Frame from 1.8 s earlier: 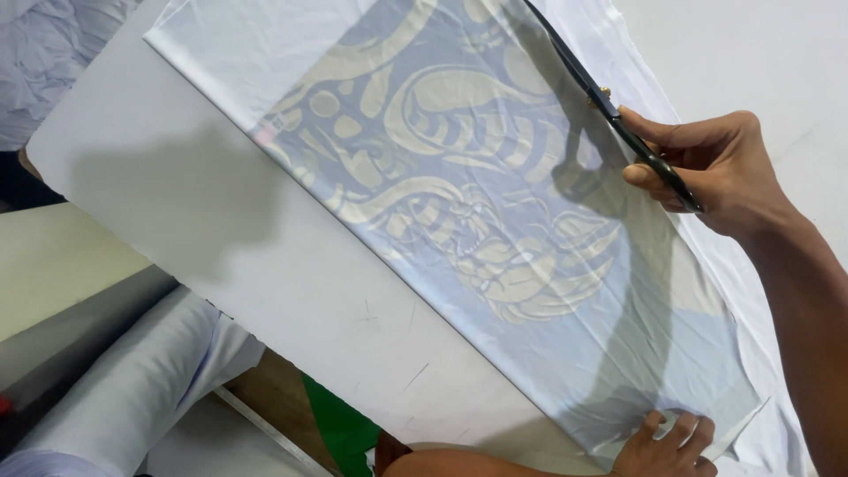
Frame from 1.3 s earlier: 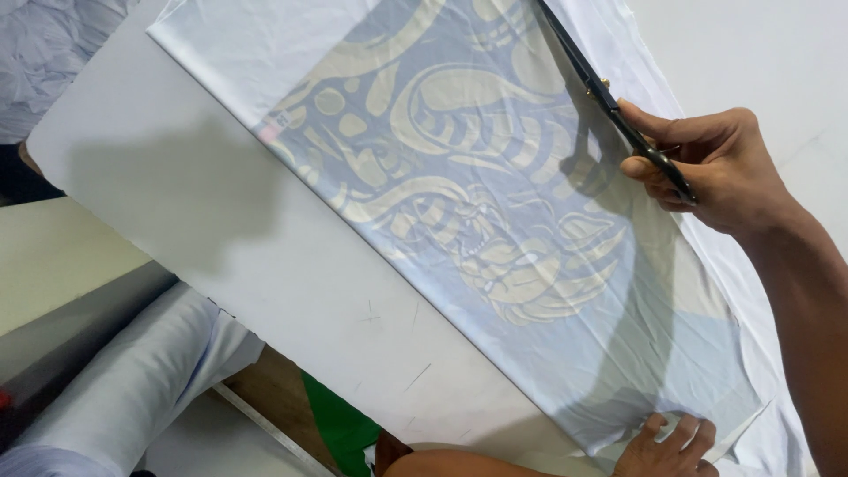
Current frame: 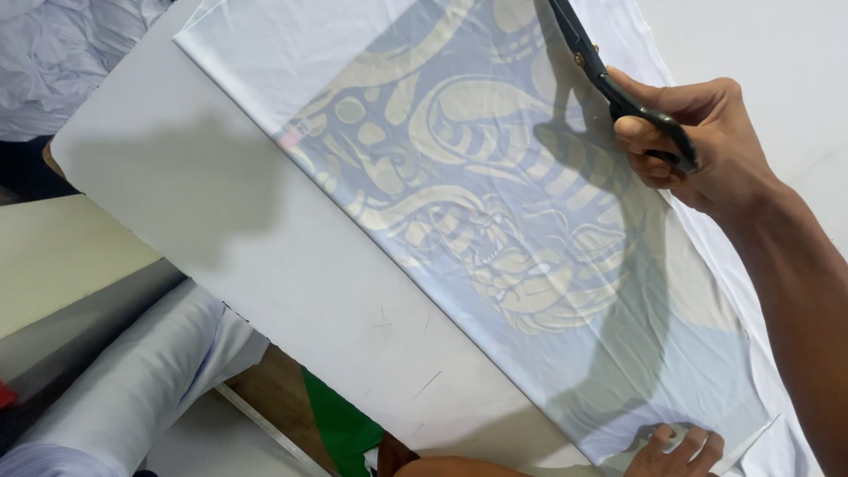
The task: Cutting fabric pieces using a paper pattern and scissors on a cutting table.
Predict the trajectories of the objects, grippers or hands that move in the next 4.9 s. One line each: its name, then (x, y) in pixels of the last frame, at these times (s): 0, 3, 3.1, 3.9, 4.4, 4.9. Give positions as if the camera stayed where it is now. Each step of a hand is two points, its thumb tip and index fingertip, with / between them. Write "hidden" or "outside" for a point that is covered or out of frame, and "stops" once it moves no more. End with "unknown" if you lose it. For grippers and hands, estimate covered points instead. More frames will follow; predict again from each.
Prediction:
large black tailor's scissors: (603, 80) hidden hidden (562, 314) (295, 287) (168, 237)

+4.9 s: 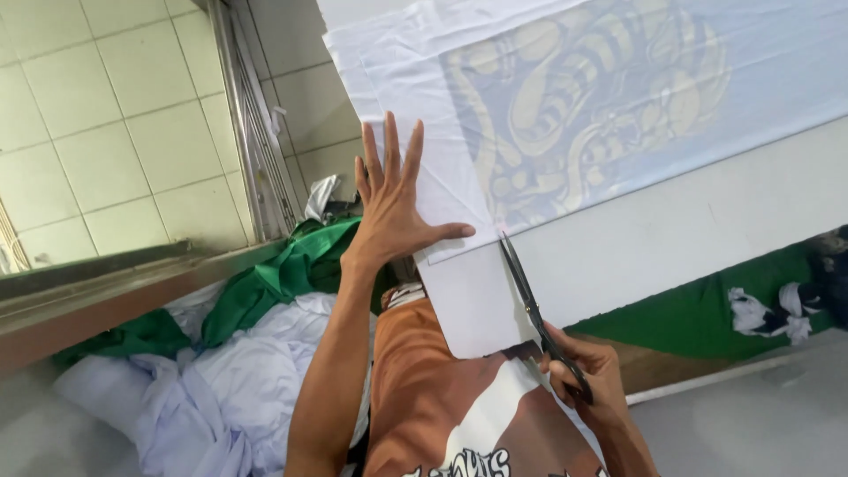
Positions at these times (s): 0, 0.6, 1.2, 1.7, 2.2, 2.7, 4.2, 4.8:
large black tailor's scissors: (535, 315) (524, 298) (523, 298) (517, 289) (513, 274) (511, 260) (501, 222) (498, 204)
right hand: (553, 362)/(547, 319) (531, 343)/(529, 300) (530, 346)/(528, 303) (523, 340)/(526, 296) (516, 326)/(519, 282) (516, 310)/(519, 270) (511, 267)/(507, 232) (508, 248)/(503, 216)

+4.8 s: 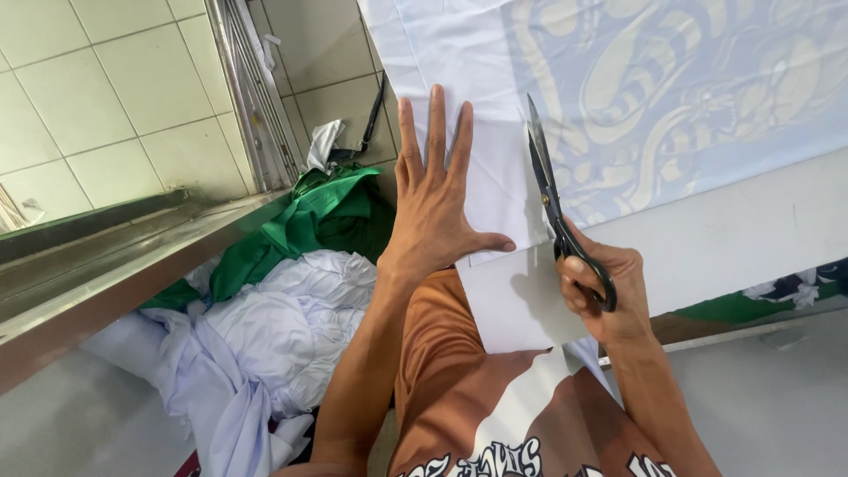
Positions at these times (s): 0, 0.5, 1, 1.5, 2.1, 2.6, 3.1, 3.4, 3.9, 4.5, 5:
large black tailor's scissors: (555, 208) (548, 195) (539, 176) (537, 154) (533, 153) (526, 131) (528, 118) (534, 116) (529, 99) (552, 101) (833, 388)
white fabric offcut strip: (457, 42) (457, 42) (457, 42) (457, 42) (457, 42) (457, 42) (457, 42) (457, 42) (457, 42) outside outside
left hand: (526, 248)/(468, 109) (523, 249)/(468, 109) (523, 248)/(465, 110) (522, 247)/(466, 108) (520, 247)/(465, 109) (518, 248)/(464, 108) (519, 257)/(470, 111) (524, 245)/(464, 111) (523, 235)/(467, 102) (434, 86)/(438, 97) outside
right hand: (566, 263)/(558, 220) (558, 249)/(557, 205) (550, 237)/(553, 191) (551, 213)/(548, 171) (545, 212)/(546, 167) (540, 195)/(542, 148) (540, 169)/(542, 131) (555, 145)/(579, 170) (538, 134)/(539, 109) (574, 120)/(569, 135) (800, 444)/(795, 357)

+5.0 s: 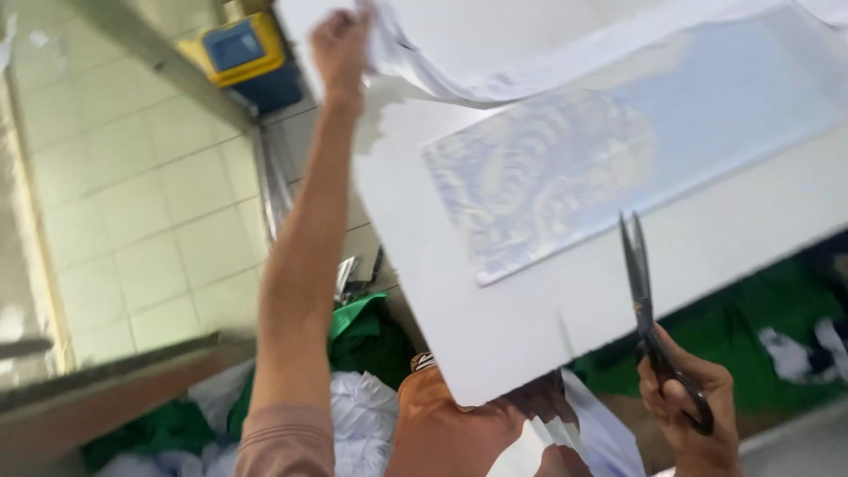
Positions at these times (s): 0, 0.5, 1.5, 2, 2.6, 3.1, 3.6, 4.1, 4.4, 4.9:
large black tailor's scissors: (645, 322) outside outside outside outside outside outside stops
white fabric offcut strip: (490, 82) (550, 11) outside outside outside outside stops
left hand: (377, 18)/(367, 41) outside outside outside outside outside outside outside outside outside
right hand: (668, 388)/(653, 326) (843, 349)/outside outside outside outside outside outside outside outside outside

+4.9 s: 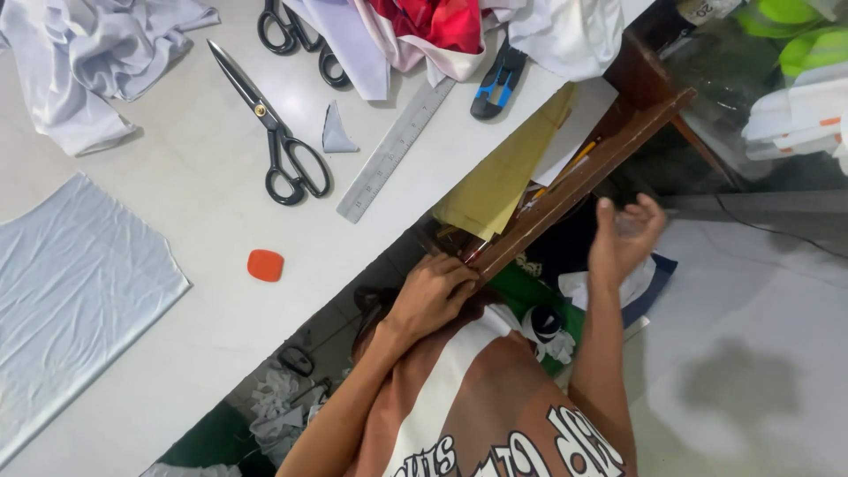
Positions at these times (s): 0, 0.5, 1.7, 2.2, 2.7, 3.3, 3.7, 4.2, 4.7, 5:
yellow pattern paper sheets: (501, 183) (500, 181) (477, 186) (499, 211) stops
small curved black-and-white pattern template: hidden hidden hidden (560, 216) (253, 290) (87, 362) (49, 316) (103, 306) stops
left hand: (474, 280)/(476, 278) (475, 276)/(481, 271) (455, 236)/(446, 206) (462, 291)/(474, 270) (165, 359)/(185, 334) (44, 413)/(52, 400) (31, 371)/(66, 341) (78, 327)/(74, 305) (84, 328)/(84, 306) (85, 330)/(89, 310)
right hand: (601, 191)/(634, 194) (507, 216)/(517, 209) (502, 196)/(499, 197) (547, 227)/(562, 215) (292, 289)/(295, 285) (132, 342)/(128, 329) (107, 343)/(78, 356) (203, 296)/(182, 299) (211, 290)/(190, 292) (211, 289)/(190, 292)

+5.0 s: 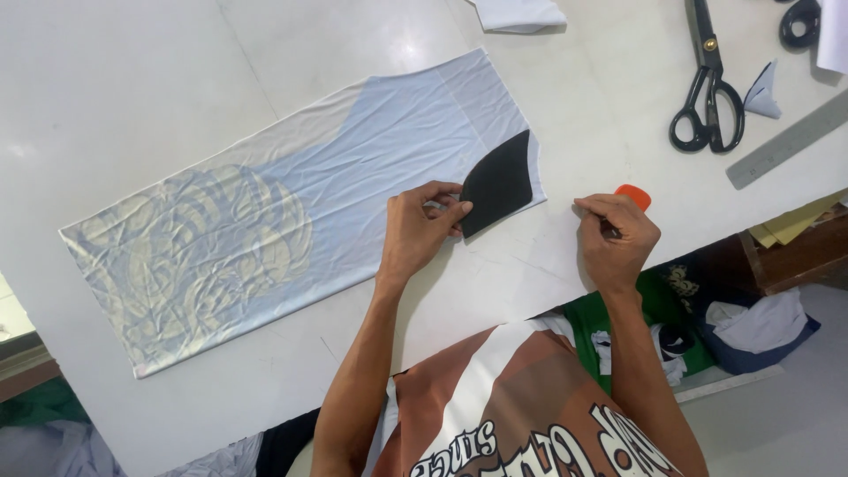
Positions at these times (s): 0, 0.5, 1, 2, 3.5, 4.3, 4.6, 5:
small curved black-and-white pattern template: (498, 186) (505, 186) (476, 165) (502, 194) (489, 148) (508, 179) stops
left hand: (469, 209)/(461, 189) (474, 205)/(468, 186) (477, 210)/(463, 209) (483, 183)/(477, 168) (481, 168)/(466, 157) (463, 199)/(459, 191) (467, 218)/(479, 212) (462, 225)/(475, 220)
right hand: (592, 207)/(577, 203) (596, 206)/(582, 198) (499, 224)/(501, 206) (577, 194)/(573, 194) (558, 204)/(550, 205) (557, 175)/(560, 154) (571, 189)/(566, 186) (560, 193)/(554, 193)

